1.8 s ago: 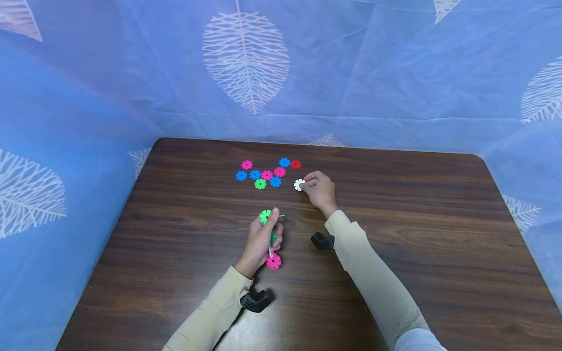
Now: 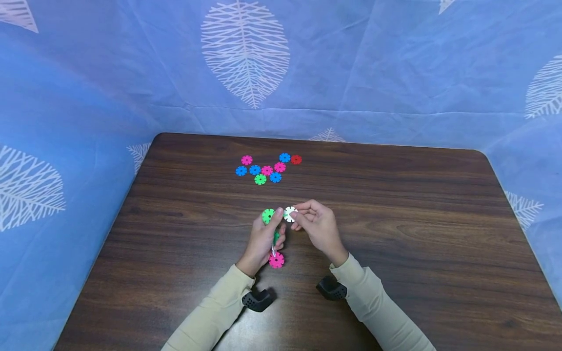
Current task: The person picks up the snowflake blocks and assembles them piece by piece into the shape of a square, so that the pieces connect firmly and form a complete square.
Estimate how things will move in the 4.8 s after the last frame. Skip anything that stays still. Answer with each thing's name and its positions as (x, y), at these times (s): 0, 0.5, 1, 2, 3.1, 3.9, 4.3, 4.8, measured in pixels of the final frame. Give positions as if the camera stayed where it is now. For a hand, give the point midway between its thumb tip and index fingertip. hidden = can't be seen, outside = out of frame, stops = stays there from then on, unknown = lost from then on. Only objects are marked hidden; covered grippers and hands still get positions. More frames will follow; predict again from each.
multicolored snowflake block assembly: (276, 237) (273, 236) (269, 237) stops
white snowflake block: (291, 214) (287, 212) (283, 213) (279, 212) (276, 210) (279, 209) stops
blue snowflake block: (275, 177) (275, 177) (275, 177) (274, 177) (281, 180) (299, 202) (298, 208) (296, 211)
left hand: (288, 214) (285, 214) (280, 214) (275, 212) (274, 210) (276, 209) stops
right hand: (299, 212) (299, 208) (303, 199) (284, 178) (291, 179) (308, 200) (307, 207) (305, 211)

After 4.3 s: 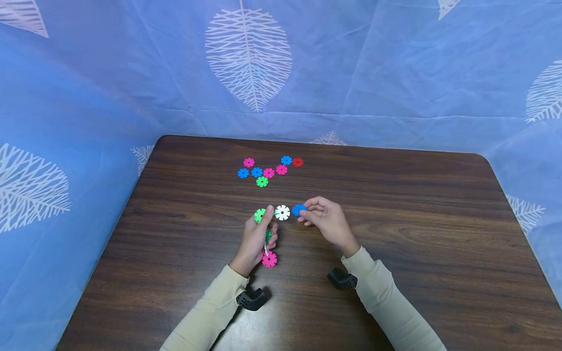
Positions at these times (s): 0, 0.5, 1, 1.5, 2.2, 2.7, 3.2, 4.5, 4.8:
multicolored snowflake block assembly: (268, 236) (269, 237) (268, 238) (267, 240) (271, 243) (271, 250) (267, 250) (265, 255) (263, 254)
white snowflake block: (282, 213) (283, 215) (283, 215) (282, 218) (288, 218) (288, 224) (286, 225) (285, 228) (282, 229)
blue snowflake block: (299, 210) (297, 213) (297, 214) (295, 217) (300, 217) (298, 223) (295, 224) (294, 227) (292, 228)
left hand: (279, 212) (280, 214) (280, 215) (279, 218) (285, 217) (292, 224) (292, 220) (288, 225) (286, 225)
right hand: (308, 209) (306, 213) (303, 214) (302, 219) (306, 218) (306, 223) (303, 223) (303, 228) (313, 217)

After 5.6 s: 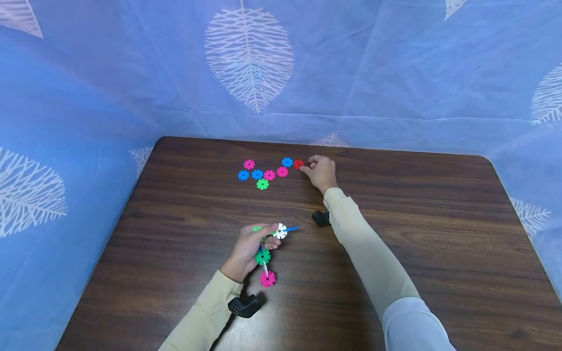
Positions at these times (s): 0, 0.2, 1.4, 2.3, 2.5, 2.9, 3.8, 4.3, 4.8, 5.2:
multicolored snowflake block assembly: (263, 256) (263, 256) (264, 255) (264, 254) (264, 255) (262, 256) (262, 256) (265, 259) (273, 257) (276, 252)
white snowflake block: (279, 231) (280, 230) (280, 227) (280, 228) (281, 228) (280, 229) (281, 231) (282, 231) (282, 226) (278, 218)
blue snowflake block: (292, 229) (292, 228) (292, 225) (293, 225) (293, 226) (292, 227) (291, 230) (292, 229) (291, 221) (286, 211)
red snowflake block: (299, 164) (299, 164) (316, 181) (308, 222) (307, 225) (306, 227) (304, 230) (302, 228) (300, 217) (294, 205)
left hand: (283, 228) (284, 228) (284, 224) (285, 224) (285, 225) (285, 227) (286, 229) (286, 228) (290, 221) (283, 214)
right hand: (310, 164) (307, 163) (324, 179) (317, 222) (316, 225) (314, 226) (312, 231) (310, 227) (309, 217) (294, 250)

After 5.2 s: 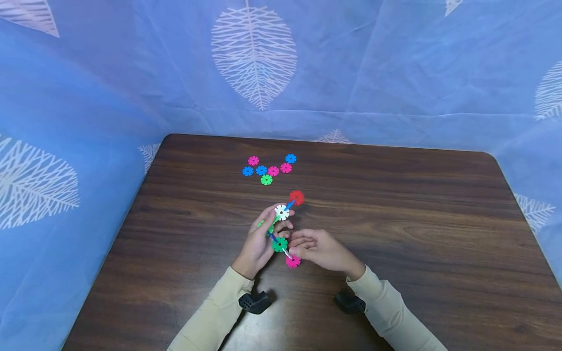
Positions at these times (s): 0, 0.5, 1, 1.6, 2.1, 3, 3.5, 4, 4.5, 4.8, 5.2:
multicolored snowflake block assembly: (280, 245) (281, 240) (289, 239) (292, 245) (289, 246) (286, 248) stops
white snowflake block: (282, 212) (280, 208) (278, 211) (272, 223) (270, 227) stops
blue snowflake block: (290, 205) (288, 200) (284, 201) (271, 212) (266, 221) (263, 220) (261, 222) (259, 223) (258, 222) (261, 221) (263, 220)
red snowflake block: (297, 197) (294, 192) (287, 192) (272, 202) (267, 206) (263, 205) (259, 206) (258, 207) (258, 206) (260, 206) (262, 207)
blue snowflake block: (291, 158) (291, 158) (291, 158) (291, 158) (291, 158) (291, 158) (291, 158) (290, 159) (296, 158) (305, 166) (302, 188)
left hand: (287, 208) (284, 204) (285, 208) (282, 219) (279, 213) (274, 213) stops
right hand: (298, 243) (294, 253) (307, 244) (310, 246) (309, 246) (314, 227) (307, 177) (299, 155) (303, 158) (312, 164) (310, 186)

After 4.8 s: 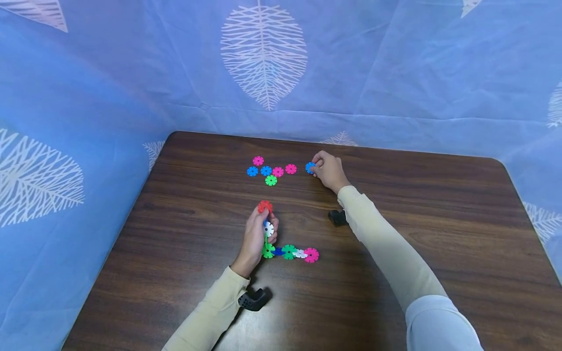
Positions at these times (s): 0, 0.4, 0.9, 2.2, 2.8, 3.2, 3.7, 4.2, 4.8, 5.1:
multicolored snowflake block assembly: (289, 252) (290, 254) (293, 259) stops
white snowflake block: (269, 229) (271, 230) (275, 232) (281, 237) hidden hidden hidden hidden hidden hidden
red snowflake block: (265, 208) (268, 209) (273, 209) (278, 214) (275, 217) (268, 216) (271, 217) stops
blue snowflake block: (311, 168) (309, 190) (296, 206) (289, 217) (289, 218) (283, 216) (286, 220) stops
pink snowflake block: (291, 169) (291, 169) (291, 169) (291, 169) (291, 169) (291, 169) (291, 169) (292, 169) (295, 168) (302, 172)
left hand: (276, 212) (277, 212) (281, 213) (288, 220) (290, 214) (284, 215) (287, 215) (285, 215) (286, 214) (289, 214)
right hand: (318, 166) (316, 188) (305, 208) (297, 220) (294, 224) (295, 214) (305, 173) (297, 166) (300, 168) (307, 169)

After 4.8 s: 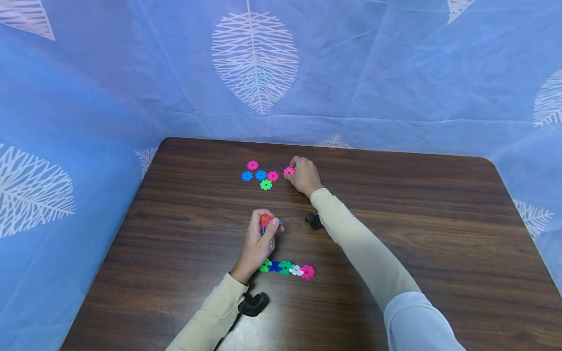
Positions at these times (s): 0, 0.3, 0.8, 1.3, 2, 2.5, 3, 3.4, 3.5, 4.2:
pink snowflake block: (289, 172) (296, 175) (301, 202) (296, 219) (291, 223) (294, 224) (293, 226) (289, 222) (287, 222) (281, 226)
right hand: (294, 171) (301, 172) (308, 199) (303, 215) (299, 219) (301, 220) (299, 221) (294, 218) (294, 218) (295, 201)

